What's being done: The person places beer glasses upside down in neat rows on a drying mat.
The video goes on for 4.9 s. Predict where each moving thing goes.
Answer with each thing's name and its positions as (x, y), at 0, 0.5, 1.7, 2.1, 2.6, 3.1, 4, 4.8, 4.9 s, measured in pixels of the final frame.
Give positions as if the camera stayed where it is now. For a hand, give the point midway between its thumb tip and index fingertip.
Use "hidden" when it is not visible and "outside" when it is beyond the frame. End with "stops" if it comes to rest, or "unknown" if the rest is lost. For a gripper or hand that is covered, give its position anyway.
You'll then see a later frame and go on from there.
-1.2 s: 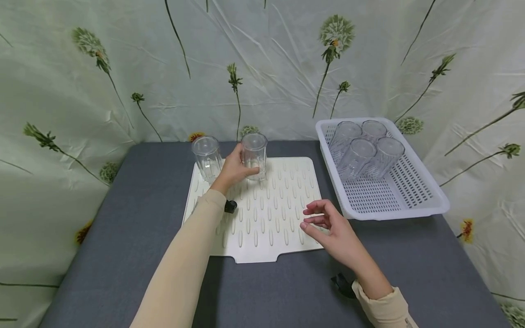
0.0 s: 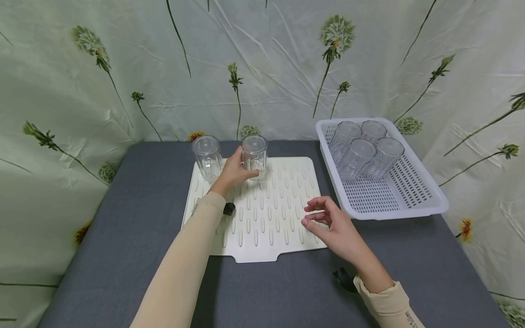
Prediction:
left hand: (252, 161) (252, 160) (242, 167) (238, 181) (242, 211) (238, 233) (234, 243) stops
right hand: (303, 215) (308, 213) (336, 183) (352, 165) (362, 152) (363, 148) (358, 144) stops

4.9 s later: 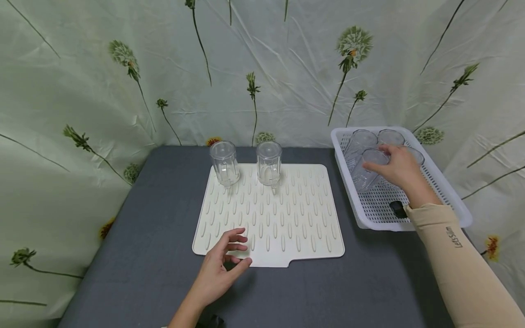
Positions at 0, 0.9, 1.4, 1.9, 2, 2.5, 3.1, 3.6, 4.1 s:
clear beer glass with handle: (370, 169) (371, 170) (375, 169) (379, 164) (379, 164) (380, 164) (365, 169) (345, 179) (327, 190)
left hand: (245, 246) (244, 245) (245, 243) (245, 241) (245, 241) (246, 238) (247, 227) (252, 213) (266, 199)
right hand: (373, 156) (375, 157) (389, 155) (399, 154) (400, 153) (399, 155) (391, 160) (368, 168) (346, 177)

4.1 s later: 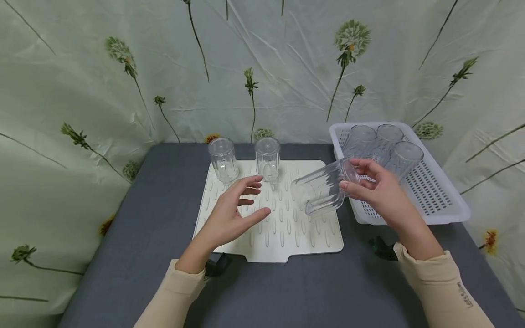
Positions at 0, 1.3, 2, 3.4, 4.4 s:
clear beer glass with handle: (325, 186) (306, 197) (307, 197) (309, 175) (316, 157)
left hand: (264, 195) (295, 202) (299, 206) (304, 181) (311, 161)
right hand: (344, 173) (318, 184) (315, 187) (342, 199) (362, 222)

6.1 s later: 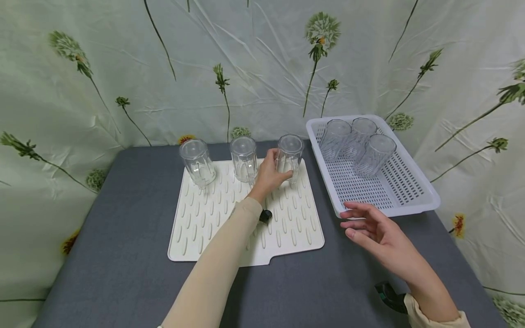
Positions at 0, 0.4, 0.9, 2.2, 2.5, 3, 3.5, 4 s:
left hand: (285, 160) (285, 160) (285, 160) (280, 168) (279, 173) (275, 186) (266, 203) (250, 218)
right hand: (345, 219) (344, 219) (344, 219) (349, 193) (355, 185) (364, 169) (378, 152) (392, 137)

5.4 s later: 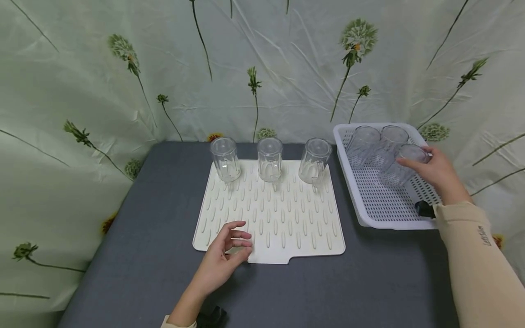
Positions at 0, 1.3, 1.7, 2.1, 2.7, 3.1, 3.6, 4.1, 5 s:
clear beer glass with handle: (404, 166) (409, 168) (408, 170) (399, 173) (384, 180) (374, 185) (355, 192) (341, 200) (311, 213)
left hand: (246, 237) (243, 234) (242, 233) (240, 232) (239, 230) (239, 229) (236, 227) (242, 224) (260, 224)
right hand: (416, 151) (431, 157) (423, 160) (421, 165) (412, 173) (403, 176) (379, 183) (365, 190) (326, 201)

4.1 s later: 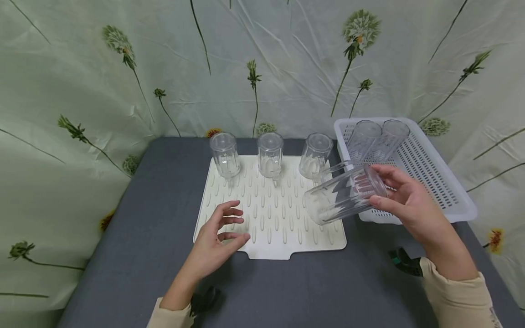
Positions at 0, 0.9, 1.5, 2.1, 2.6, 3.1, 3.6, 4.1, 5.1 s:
clear beer glass with handle: (345, 195) (313, 208) (301, 214) (289, 216) (286, 217) (285, 217) (283, 219) (277, 217) (233, 206)
left hand: (243, 221) (262, 220) (272, 221) (277, 221) (278, 224) (279, 226) (276, 226) (270, 225) (229, 213)
right hand: (368, 186) (328, 197) (312, 204) (300, 208) (296, 209) (294, 208) (291, 211) (289, 212) (331, 213)

